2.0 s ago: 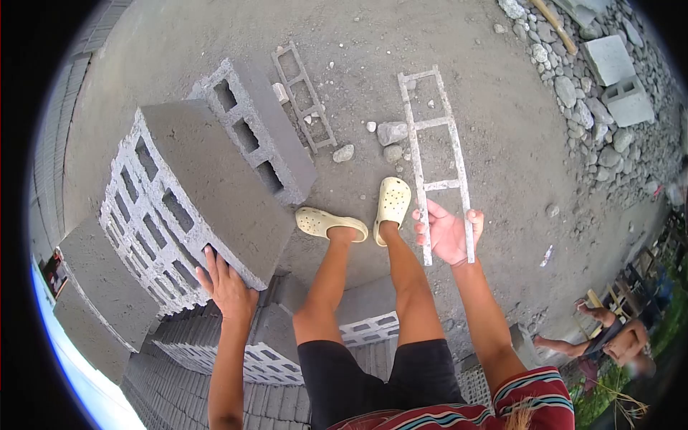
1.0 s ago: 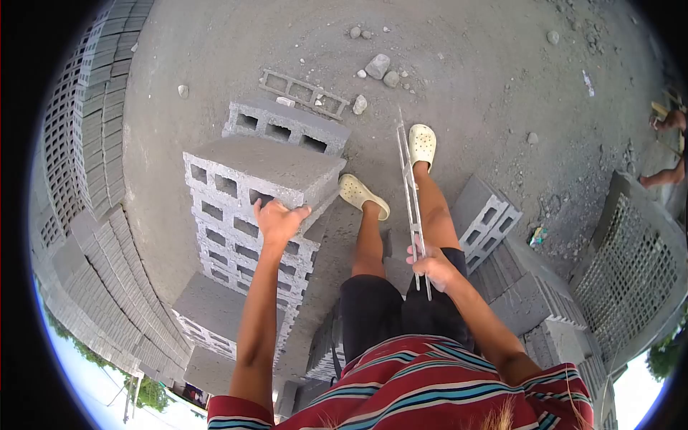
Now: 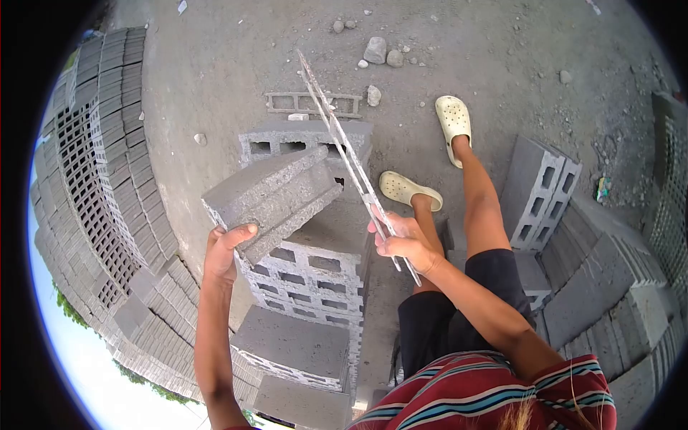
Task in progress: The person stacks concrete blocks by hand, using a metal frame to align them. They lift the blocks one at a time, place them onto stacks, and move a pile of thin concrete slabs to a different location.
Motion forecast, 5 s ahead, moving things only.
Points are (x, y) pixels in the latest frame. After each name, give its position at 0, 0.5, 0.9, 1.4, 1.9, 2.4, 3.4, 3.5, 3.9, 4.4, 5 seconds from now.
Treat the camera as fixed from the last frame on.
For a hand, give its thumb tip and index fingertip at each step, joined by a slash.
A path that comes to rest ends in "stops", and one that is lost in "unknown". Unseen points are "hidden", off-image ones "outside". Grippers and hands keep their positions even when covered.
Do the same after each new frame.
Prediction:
whitish ladder-shaped metal frame: (357, 172) (341, 154) (422, 147) (441, 43) (410, 7) stops
three-hole concrete block: (272, 201) (271, 200) (281, 191) (289, 191) (295, 189) (282, 198) (500, 183) (499, 183) (498, 194) stops
left hand: (253, 229)/(254, 216) (249, 229)/(248, 213) (304, 211)/(299, 218) (363, 209)/(348, 214) (345, 219)/(384, 198) (337, 201)/(353, 186) (538, 140)/(537, 130) (525, 140)/(523, 130) (510, 153)/(508, 149) (522, 156)/(520, 151) (522, 158)/(519, 151)
right hand: (381, 248)/(371, 205) (381, 254)/(365, 199) (428, 218)/(427, 186) (442, 79)/(462, 63) (261, 180)/(244, 166) (260, 208)/(248, 207) (500, 202)/(491, 210) (502, 202)/(495, 209) (504, 213)/(499, 218) (509, 213)/(505, 218) (509, 212)/(506, 220)

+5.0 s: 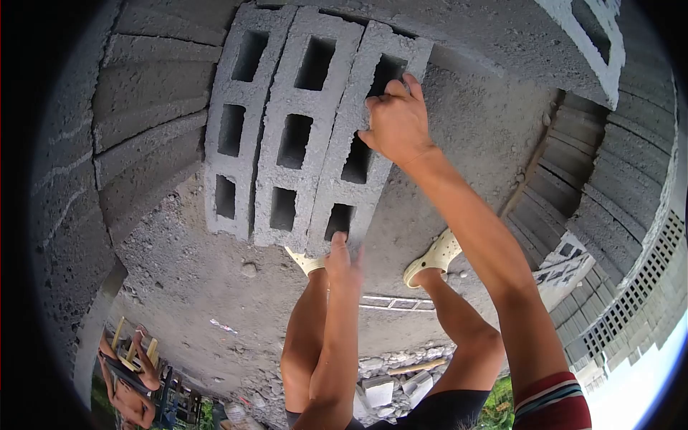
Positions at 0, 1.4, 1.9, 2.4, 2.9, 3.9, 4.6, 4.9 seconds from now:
three-hole concrete block: (363, 145) (358, 152) (358, 152) (358, 152) (358, 152) (358, 152) (354, 148) (350, 151)
left hand: (338, 230)/(338, 229) (446, 346)/(434, 335) (510, 391)/(502, 384) outside (340, 395)/(328, 385) (275, 215)/(272, 217) (332, 232)/(329, 235) (325, 232)/(325, 235)
right hand: (367, 132)/(375, 115) (542, 274)/(534, 301) (535, 321)/(536, 323) (532, 325)/(540, 329) (520, 291)/(522, 298) (334, 290)/(340, 280) (343, 232)/(374, 202) (337, 230)/(370, 203)

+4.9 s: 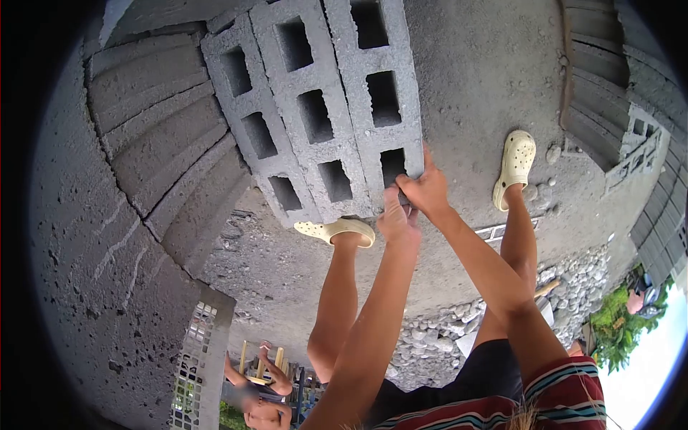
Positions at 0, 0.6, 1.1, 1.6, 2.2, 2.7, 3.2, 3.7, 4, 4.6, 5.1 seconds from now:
whitish ladder-shaped metal frame: (495, 231) (495, 231) (495, 231) (495, 231) (495, 231) (505, 221) (505, 235) (599, 318) (639, 268) (646, 210) (652, 158)
three-hole concrete block: (383, 99) (372, 85) stops
left hand: (391, 184)/(395, 187) (392, 229)/(395, 230) unknown
right hand: (403, 178)/(424, 139) (459, 172)/(478, 155) (635, 206)/(637, 207) (614, 179)/(624, 191) (553, 227)/(535, 238) (490, 230)/(493, 250) (498, 250)/(491, 261) (614, 350)/(606, 318) (671, 297)/(656, 266) unknown

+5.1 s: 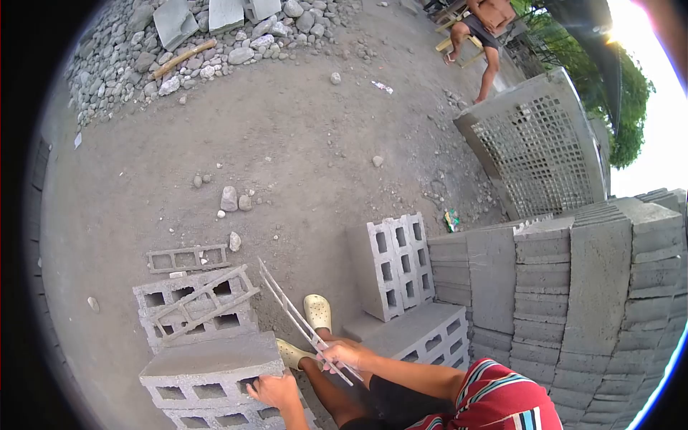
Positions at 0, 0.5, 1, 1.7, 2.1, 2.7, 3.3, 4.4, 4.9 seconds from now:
whitish ladder-shaped metal frame: (306, 320) (330, 343) (306, 355) (291, 349) (292, 354) (290, 351) (326, 334) (359, 361) (351, 388)
three-hole concrete block: (213, 376) (215, 374) (212, 372) (210, 375) (208, 370) (212, 373) (217, 363) (212, 357) (212, 357)
three-hole concrete block: (228, 419) (228, 419) (228, 419) (228, 419) (228, 419) (228, 419) (228, 419) (245, 408) (248, 399)
left hand: (284, 372)/(268, 375) (286, 371)/(274, 382) (254, 380)/(232, 379) (236, 392)/(228, 385) (238, 391)/(226, 381) (245, 390)/(229, 375) (270, 348)/(259, 364) (302, 398)/(289, 408) (303, 398)/(291, 408)
right hand: (324, 356)/(320, 357) (346, 372)/(335, 372) (341, 388)/(321, 379) (325, 387)/(305, 381) (326, 384)/(307, 377) (325, 383)/(306, 378) (355, 369)/(338, 359) (376, 389)/(360, 383) (366, 416)/(350, 402)

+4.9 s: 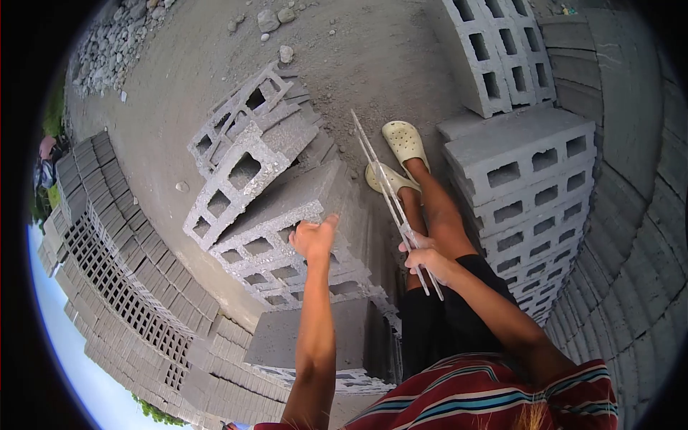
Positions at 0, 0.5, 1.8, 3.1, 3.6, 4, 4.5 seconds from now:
whitish ladder-shaped metal frame: (396, 204) (396, 203) (377, 116) (355, 170) stops
three-hole concrete block: (277, 220) (283, 220) (262, 235) (248, 258) (253, 253) stops
left hand: (334, 215)/(321, 230) (331, 220)/(315, 235) (335, 255)/(310, 249) (346, 255)/(338, 258) (351, 249)/(338, 252) (346, 252)/(335, 256) (342, 262)/(331, 265)
right hand: (408, 256)/(401, 228) (413, 249)/(403, 222) (393, 147)/(403, 109) (311, 234)/(308, 228) (317, 232)/(311, 229) (305, 233)/(302, 228) (308, 228)/(305, 224)

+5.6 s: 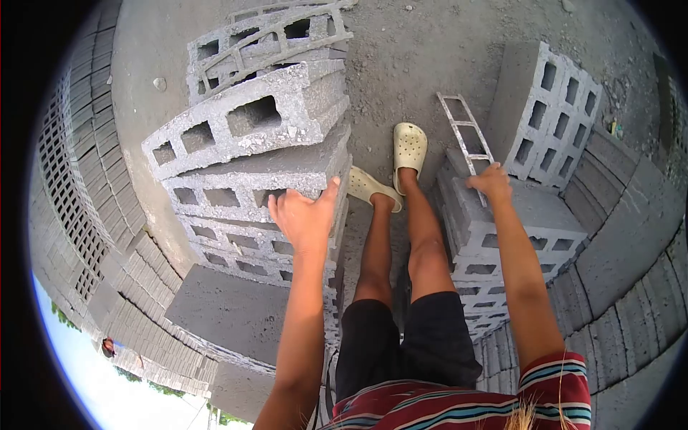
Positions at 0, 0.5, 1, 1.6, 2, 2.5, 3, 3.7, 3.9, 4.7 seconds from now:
whitish ladder-shaped metal frame: (469, 140) (403, 155) (390, 219) (414, 230) (410, 226) (432, 239) (419, 230) (530, 271) (513, 273) (528, 287)
three-hole concrete block: (258, 185) (272, 185) (294, 198) (299, 201) (298, 203) (300, 204) (300, 207) (286, 184) (277, 181) (218, 194)
left hand: (333, 181)/(310, 204) (330, 190)/(308, 209) (296, 220)/(280, 210) (295, 232)/(283, 217) (301, 235)/(287, 225) (301, 235)/(288, 226) (302, 237)/(287, 232) (327, 200)/(302, 217) (326, 196)/(301, 210) (190, 139)/(170, 147)
right hand: (469, 180)/(498, 168) (434, 249)/(460, 212) (397, 297)/(386, 260) (411, 305)/(398, 267) (414, 302)/(400, 260) (429, 299)/(410, 265) (418, 298)/(407, 257) (472, 306)/(507, 309) (456, 299)/(487, 306) (284, 137)/(347, 105)

